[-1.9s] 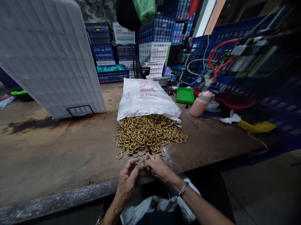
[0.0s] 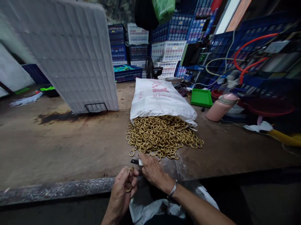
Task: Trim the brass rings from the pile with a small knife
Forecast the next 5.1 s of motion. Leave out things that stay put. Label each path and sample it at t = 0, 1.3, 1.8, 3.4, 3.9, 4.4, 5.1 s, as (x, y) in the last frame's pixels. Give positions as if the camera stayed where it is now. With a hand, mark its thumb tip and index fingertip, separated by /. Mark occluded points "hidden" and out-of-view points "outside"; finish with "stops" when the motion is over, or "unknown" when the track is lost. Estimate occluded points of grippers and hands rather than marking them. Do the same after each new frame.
small knife: (137, 162) (153, 156) (164, 157) (129, 142) (122, 131) (123, 144) (142, 138)
brass ring: hidden (147, 164) (157, 160) (130, 162) hidden hidden hidden
bunch of brass rings: (128, 186) hidden hidden (127, 174) (126, 167) (127, 171) (129, 177)
left hand: (130, 168)/(134, 173) (148, 163)/(147, 169) (160, 159)/(158, 167) (130, 158)/(133, 163) (127, 162)/(130, 159) unknown
right hand: (146, 167)/(139, 158) (148, 158)/(148, 162) (157, 156)/(159, 162) (137, 141)/(133, 140) (126, 130)/(127, 132) (128, 141)/(129, 142) (141, 141)/(139, 144)

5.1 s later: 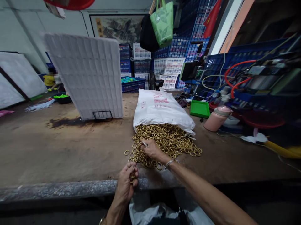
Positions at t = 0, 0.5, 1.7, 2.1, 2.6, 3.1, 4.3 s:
small knife: (144, 144) (167, 170) (174, 169) (173, 170) (171, 174) (174, 176) (156, 169)
brass ring: hidden (159, 174) (168, 180) (168, 182) (165, 179) (166, 179) (157, 181)
bunch of brass rings: (132, 179) hidden hidden hidden hidden hidden (154, 191)
left hand: (136, 166)/(135, 165) (159, 172)/(158, 176) (165, 181)/(168, 177) (165, 182)/(170, 180) (167, 179)/(168, 183) (167, 177)/(168, 187) (157, 176)/(158, 178)
right hand: (143, 146)/(141, 149) (161, 173)/(161, 173) (167, 172)/(169, 180) (166, 175)/(168, 182) (167, 173)/(170, 182) (167, 173)/(169, 181) (162, 174)/(158, 166)

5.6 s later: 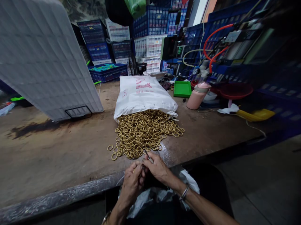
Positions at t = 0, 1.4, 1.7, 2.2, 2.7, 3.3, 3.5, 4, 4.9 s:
small knife: (149, 157) (144, 155) (150, 154) (148, 155) (149, 153) (144, 164) (144, 164) (147, 148) (142, 166)
bunch of brass rings: hidden (133, 179) (135, 176) (133, 171) (137, 177) (135, 177) (135, 177) (133, 178) (135, 174)
brass ring: (142, 163) (135, 169) hidden hidden hidden hidden hidden hidden hidden
brass ring: hidden hidden (143, 159) (142, 164) (141, 163) (139, 163) (138, 164) (137, 166) hidden
left hand: (143, 163)/(144, 172) (135, 164)/(137, 165) (138, 162)/(138, 162) (144, 163)/(142, 165) (140, 163)/(141, 168) (138, 161)/(138, 165) (139, 163)/(139, 170) (137, 163)/(139, 165) (138, 158)/(140, 160)
right hand: (144, 159)/(145, 163) (151, 157)/(147, 154) (146, 157)/(147, 161) (142, 159)/(145, 165) (144, 157)/(144, 163) (150, 169)/(142, 165) (151, 166)/(145, 162) (152, 150)/(149, 145) (148, 164)/(141, 160)

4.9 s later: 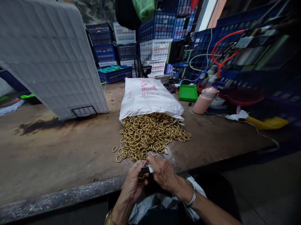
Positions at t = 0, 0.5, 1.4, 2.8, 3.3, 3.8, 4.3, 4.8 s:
small knife: (148, 169) (152, 162) (153, 158) (145, 151) (151, 152) (151, 156) (155, 154) (153, 154)
left hand: (144, 161)/(146, 164) (146, 164)/(146, 170) (145, 166)/(146, 171) (151, 186)/(150, 184) (151, 184)/(149, 186) (147, 165)/(146, 163) (148, 158)/(148, 164) (147, 158)/(148, 165)
right hand: (153, 168)/(147, 164) (149, 163)/(147, 164) (149, 160)/(147, 164) (150, 154)/(149, 153) (150, 152)/(149, 154) (155, 159)/(150, 158) (149, 154)/(149, 159) (146, 155)/(148, 159)

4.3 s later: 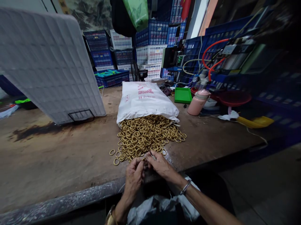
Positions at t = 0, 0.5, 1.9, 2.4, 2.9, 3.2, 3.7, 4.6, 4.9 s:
small knife: (152, 156) (150, 156) (144, 163) (150, 155) (149, 155) (148, 159) (149, 158) (150, 158) (146, 168)
brass ring: hidden hidden hidden hidden (142, 162) (141, 165) (139, 165) (142, 169) (141, 167)
left hand: (145, 159)/(146, 166) (144, 159)/(145, 167) (141, 162)/(142, 166) (140, 163)/(142, 166) (138, 161)/(141, 165) (140, 162)/(140, 164) (139, 162)/(139, 163) (142, 168)/(140, 165) (142, 166)/(140, 165)
right hand: (146, 156)/(146, 161) (144, 157)/(146, 161) (152, 167)/(147, 163) (148, 156)/(147, 160) (143, 157)/(144, 161) (142, 159)/(142, 162) (143, 158)/(140, 158) (144, 159)/(143, 164) (152, 172)/(144, 170)

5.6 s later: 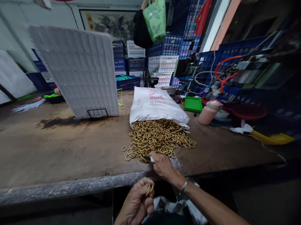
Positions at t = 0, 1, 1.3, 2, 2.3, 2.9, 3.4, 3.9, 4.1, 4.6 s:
small knife: (150, 159) (122, 161) (137, 154) (155, 157) (162, 157) (163, 164) (160, 158) (161, 159) (155, 169) (151, 158)
brass ring: hidden hidden (132, 157) (149, 160) (156, 159) (157, 165) (155, 164) (155, 165) (153, 167) (148, 170)
right hand: (157, 163)/(151, 161) (130, 161)/(128, 158) (134, 156)/(134, 159) (151, 158)/(151, 162) (156, 157)/(158, 163) (158, 161)/(157, 167) (155, 159)/(156, 166) (157, 160)/(156, 166) (160, 173)/(154, 169) (158, 161)/(152, 158)

